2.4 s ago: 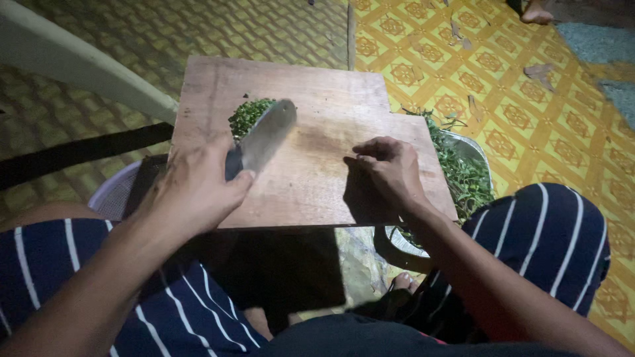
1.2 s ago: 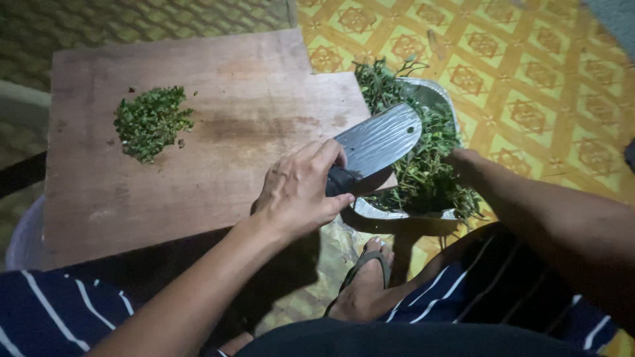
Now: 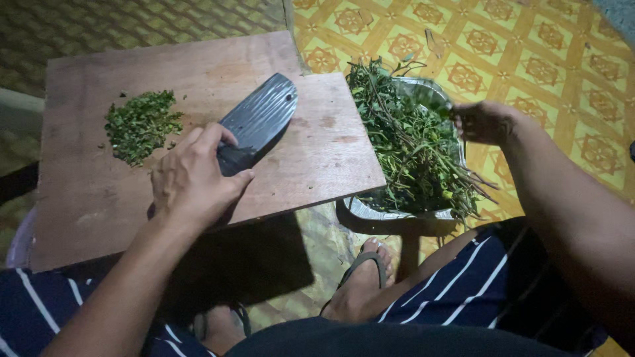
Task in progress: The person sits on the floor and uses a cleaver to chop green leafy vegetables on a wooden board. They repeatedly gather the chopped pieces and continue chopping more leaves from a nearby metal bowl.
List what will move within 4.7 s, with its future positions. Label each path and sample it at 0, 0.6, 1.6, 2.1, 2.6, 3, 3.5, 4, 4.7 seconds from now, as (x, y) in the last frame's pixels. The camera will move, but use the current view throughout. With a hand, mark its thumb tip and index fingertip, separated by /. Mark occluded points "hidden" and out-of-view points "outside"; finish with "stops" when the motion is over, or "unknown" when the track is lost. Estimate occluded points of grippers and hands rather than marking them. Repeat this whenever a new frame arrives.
cleaver with black handle: (253, 126) (180, 122) (167, 153) (155, 153) (161, 158) (175, 149) (163, 149) (168, 134) (171, 132)
leafy green sprig: (429, 97) (348, 81) (281, 117) (296, 126) (294, 124) (292, 123) (293, 120) stops
left hand: (251, 177)/(230, 145) (192, 172)/(157, 149) (156, 180)/(151, 184) (140, 188)/(134, 182) (148, 196)/(136, 197) (163, 183)/(153, 176) (153, 182)/(140, 179) (156, 168)/(151, 163) (157, 166)/(152, 156)
right hand: (458, 107)/(454, 114) (334, 96)/(331, 98) (230, 147)/(233, 140) (238, 142)/(226, 130) (244, 151)/(227, 129) (243, 153)/(220, 135) (242, 146)/(219, 132) stops

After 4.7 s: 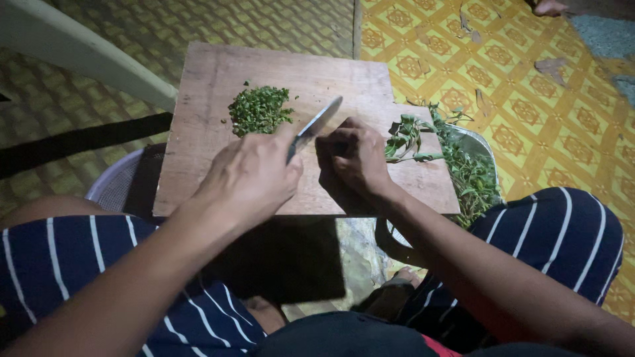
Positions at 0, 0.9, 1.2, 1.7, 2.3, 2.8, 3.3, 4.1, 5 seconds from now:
cleaver with black handle: (311, 129) (313, 137) (317, 140) (312, 139) (314, 136) (320, 126) (318, 141) (283, 127) (305, 135)
left hand: (292, 157)/(283, 146) (290, 168)/(280, 157) (302, 168)/(288, 161) (292, 171)/(277, 168) (295, 169)/(283, 156) (306, 154)/(291, 144) (298, 175)/(283, 167) (266, 155)/(252, 155) (286, 168)/(269, 162)
right hand: (339, 157)/(330, 136) (339, 158)/(330, 137) (340, 160)/(329, 138) (341, 152)/(334, 135) (343, 152)/(335, 135) (338, 150)/(335, 135) (335, 145)/(335, 136) (325, 141)/(326, 134) (338, 153)/(329, 134)

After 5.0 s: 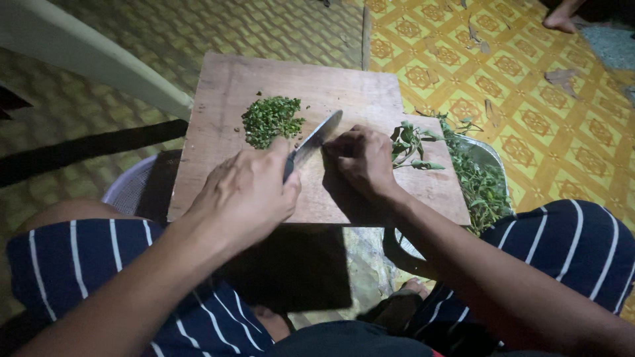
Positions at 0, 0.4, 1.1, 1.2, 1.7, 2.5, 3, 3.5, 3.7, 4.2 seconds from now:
cleaver with black handle: (312, 142) (317, 143) (320, 143) (321, 137) (317, 148) (316, 146) (319, 151) (318, 144) (320, 151) (325, 143)
left hand: (293, 173)/(275, 168) (297, 176)/(284, 162) (301, 174)/(289, 164) (301, 168)/(289, 164) (298, 182)/(284, 169) (297, 176)/(282, 171) (295, 185)/(282, 181) (299, 173)/(285, 170) (298, 183)/(282, 179) (306, 174)/(291, 164)

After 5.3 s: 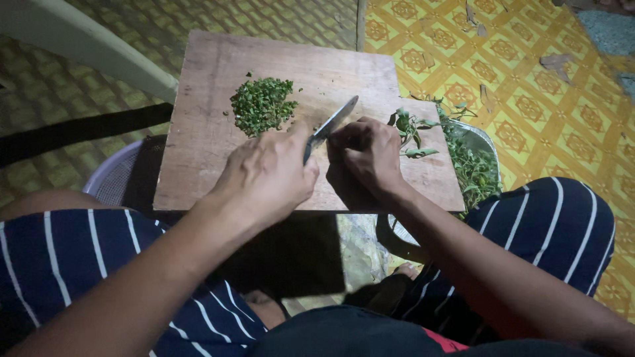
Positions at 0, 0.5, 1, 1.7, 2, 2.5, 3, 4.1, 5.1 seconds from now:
cleaver with black handle: (327, 127) (325, 140) (325, 137) (300, 117) (288, 116) (305, 128) (301, 127) (310, 124) (316, 131)
leafy green sprig: (403, 132) (406, 132) (407, 135) (403, 138) (390, 127) stops
left hand: (310, 157)/(297, 142) (305, 174)/(290, 160) (304, 173)/(289, 159) (278, 148)/(270, 144) (271, 148)/(254, 146) (281, 162)/(269, 159) (283, 160)/(263, 149) (287, 159)/(276, 151) (298, 162)/(284, 147)
right hand: (345, 146)/(337, 132) (345, 144)/(344, 133) (336, 143)/(344, 135) (340, 150)/(340, 135) (321, 131)/(327, 124) (319, 131)/(327, 123) (323, 131)/(328, 125) (324, 129)/(329, 123) (329, 129)/(333, 121)

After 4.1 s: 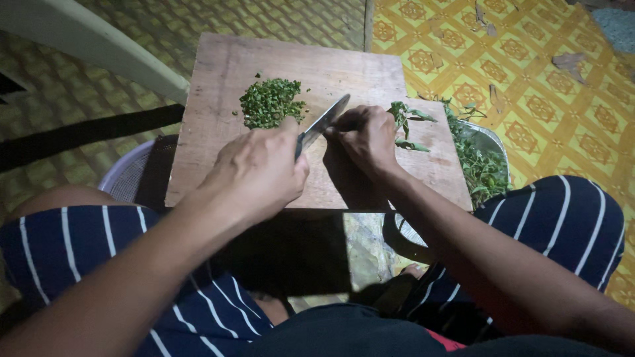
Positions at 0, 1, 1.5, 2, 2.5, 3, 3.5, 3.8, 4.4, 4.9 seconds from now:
cleaver with black handle: (319, 124) (325, 130) (320, 128) (327, 117) (321, 131) (325, 125) (332, 120) (307, 116) (310, 129) (318, 114)
left hand: (296, 158)/(285, 150) (308, 161)/(294, 146) (295, 161)/(286, 148) (305, 150)/(291, 139) (295, 167)/(283, 158) (305, 158)/(287, 147) (304, 157)/(297, 135) (286, 148)/(276, 144) (292, 164)/(273, 153) (297, 149)/(285, 142)
right hand: (333, 129)/(337, 123) (338, 128)/(341, 121) (336, 130)/(344, 122) (350, 138)/(342, 124) (338, 131)/(343, 122) (338, 133)/(348, 125) (347, 145)/(342, 127) (347, 138)/(346, 132) (347, 134)/(338, 120) (336, 126)/(335, 120)

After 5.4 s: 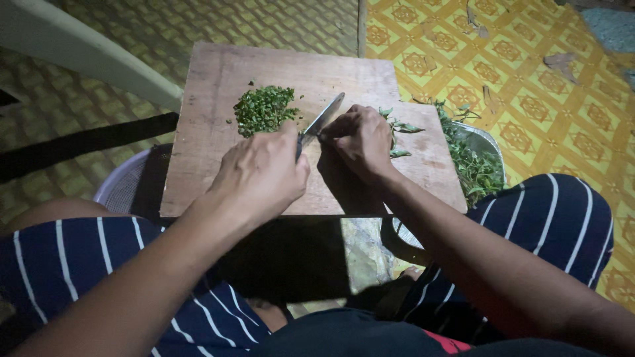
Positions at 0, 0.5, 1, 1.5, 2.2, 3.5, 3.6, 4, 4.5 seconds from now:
cleaver with black handle: (316, 123) (313, 134) (309, 136) (316, 128) (322, 126) (322, 125) (314, 123) (291, 120) (303, 132)
left hand: (300, 155)/(287, 148) (294, 171)/(282, 156) (289, 167)/(273, 162) (300, 160)/(284, 153) (307, 159)/(292, 151) (307, 160)/(292, 142) (294, 159)/(281, 151) (275, 153)/(253, 147) (274, 178)/(265, 163)
right hand: (328, 137)/(327, 128) (326, 137)/(333, 128) (326, 136)/(335, 126) (338, 141)/(331, 130) (342, 137)/(338, 126) (339, 143)/(332, 131) (338, 141)/(334, 133) (328, 136)/(323, 126) (329, 134)/(324, 125)

